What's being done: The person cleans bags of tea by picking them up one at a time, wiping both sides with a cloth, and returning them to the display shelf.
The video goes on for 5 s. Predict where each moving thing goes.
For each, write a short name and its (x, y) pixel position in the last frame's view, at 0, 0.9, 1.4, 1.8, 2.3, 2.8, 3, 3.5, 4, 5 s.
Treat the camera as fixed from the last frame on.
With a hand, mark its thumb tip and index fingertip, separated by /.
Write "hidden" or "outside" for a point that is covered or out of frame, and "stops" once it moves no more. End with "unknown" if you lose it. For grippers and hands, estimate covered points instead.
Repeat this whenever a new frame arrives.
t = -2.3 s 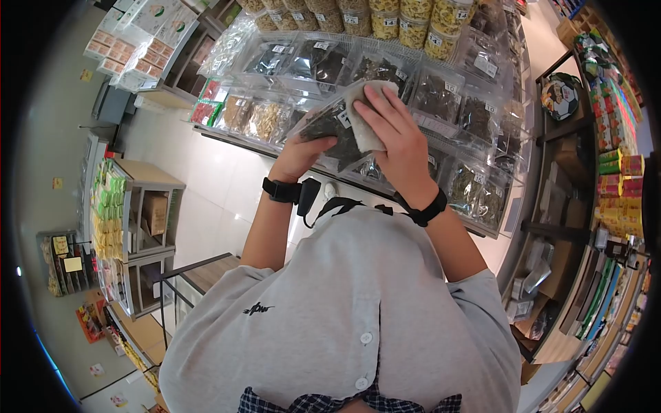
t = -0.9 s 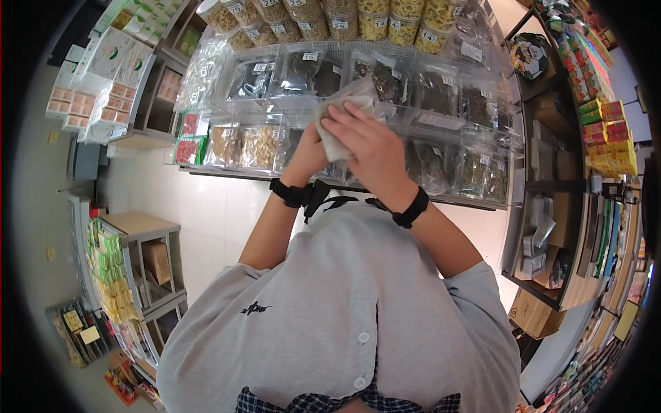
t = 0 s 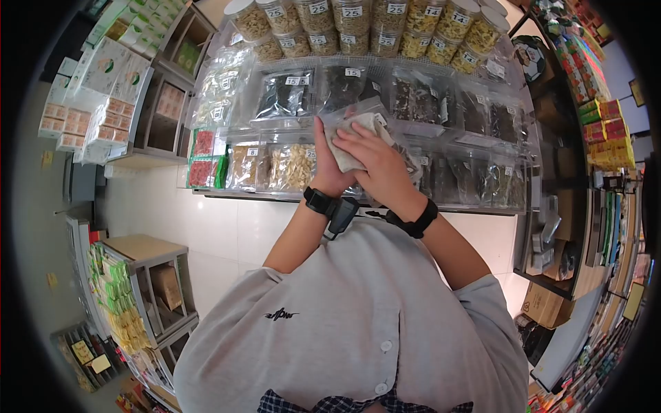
white cleaning cloth: (357, 141) (336, 128) (339, 147) (348, 138) (357, 136) (360, 111) (354, 119) (350, 114) (359, 106) hidden
clear tea bag labeled 15: (368, 136) (341, 111) (343, 104) (326, 97) (325, 91) (337, 96) (334, 95) (330, 103) (342, 130) (345, 129)
left hand: (315, 118)/(358, 109) (303, 106)/(341, 102) (315, 109)/(341, 106) (304, 103)/(328, 93) (303, 100)/(325, 84) (316, 102)/(341, 95) (312, 102)/(332, 95) (311, 107)/(328, 95) (327, 106)/(348, 98) (312, 101)/(337, 95)
right hand: (356, 164)/(341, 138) (339, 160)/(320, 137) (349, 172)/(325, 159) (357, 166)/(331, 153) (363, 162)/(336, 146) (369, 135)/(338, 113) (363, 142)/(331, 122) (360, 136)/(334, 113) (365, 127)/(345, 99) unknown

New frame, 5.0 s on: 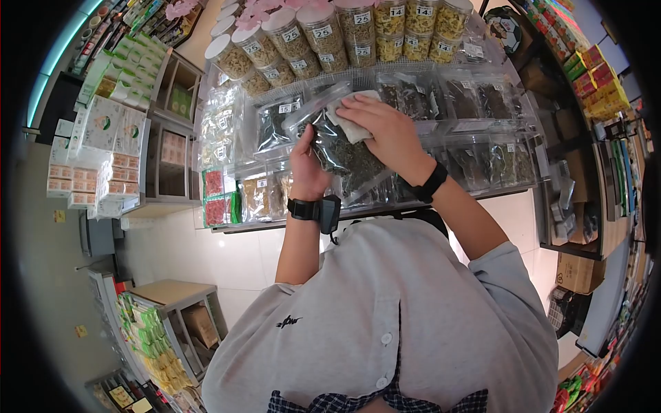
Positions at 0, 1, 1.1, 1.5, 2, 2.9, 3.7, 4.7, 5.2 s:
white cleaning cloth: hidden (343, 134) (345, 128) (357, 126) (371, 126) (369, 143) (383, 159) (449, 196) (478, 187)
clear tea bag labeled 15: (341, 145) (298, 120) (304, 119) (301, 112) (317, 111) (340, 140) (350, 158) (409, 181) (455, 178)
left hand: (304, 125)/(326, 115) (301, 134)/(317, 122) (302, 135)/(321, 122) (298, 133)/(311, 122) (312, 139)/(323, 120) (331, 162)/(340, 141) (342, 188)/(351, 165) (405, 193)/(406, 182) (460, 186)/(440, 154)

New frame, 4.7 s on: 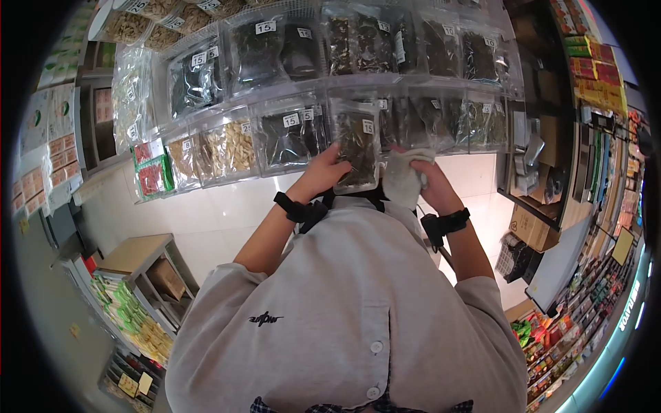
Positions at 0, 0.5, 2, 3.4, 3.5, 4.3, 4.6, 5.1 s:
white cleaning cloth: (404, 176) (441, 159) (429, 156) (418, 154) (411, 155) (401, 146) (424, 143) (418, 153)
clear tea bag labeled 15: (355, 147) (404, 148) (388, 118) (346, 120) (358, 119) (353, 145) (393, 135) (379, 146)
left hand: (349, 164)/(352, 146) (419, 166)/(399, 121) (370, 133)/(395, 116) (318, 134)/(337, 112) (337, 133)/(360, 115) (330, 154)/(353, 128) (414, 156)/(406, 129) (383, 160)/(374, 137)
right hand: (413, 162)/(399, 148) (444, 138)/(425, 138) (431, 172)/(416, 158) (419, 171)/(404, 165) (412, 171)/(397, 167) (399, 162)/(385, 143) (417, 134)/(400, 135) (413, 145)/(401, 148)

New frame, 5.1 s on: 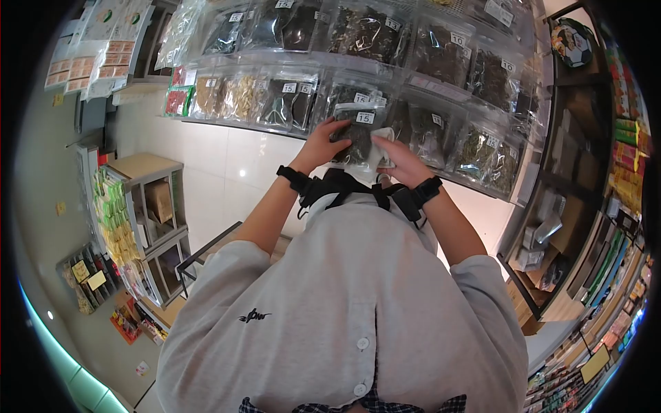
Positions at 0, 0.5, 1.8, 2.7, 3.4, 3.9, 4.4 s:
white cleaning cloth: (382, 148) (387, 132) (468, 70) (482, 75) (532, 124) (432, 130) (428, 120)
clear tea bag labeled 15: (356, 135) (363, 119) (411, 128) (411, 128) hidden hidden hidden
clear tea bag labeled 10: (443, 55) (443, 55) (445, 57) (460, 44) (422, 111) (392, 133) (389, 134)
left hand: (348, 144)/(349, 121) (358, 121)/(361, 101) (455, 46)/(443, 34) (457, 37)/(447, 36) (410, 81)/(426, 72) (387, 121)/(411, 103) (378, 121)/(398, 98)
right hand: (377, 136)/(369, 139) (383, 139)/(389, 124) (476, 55)/(466, 53) (492, 63)/(484, 56) (524, 132)/(538, 99) (426, 162)/(429, 112) (424, 156)/(407, 107)

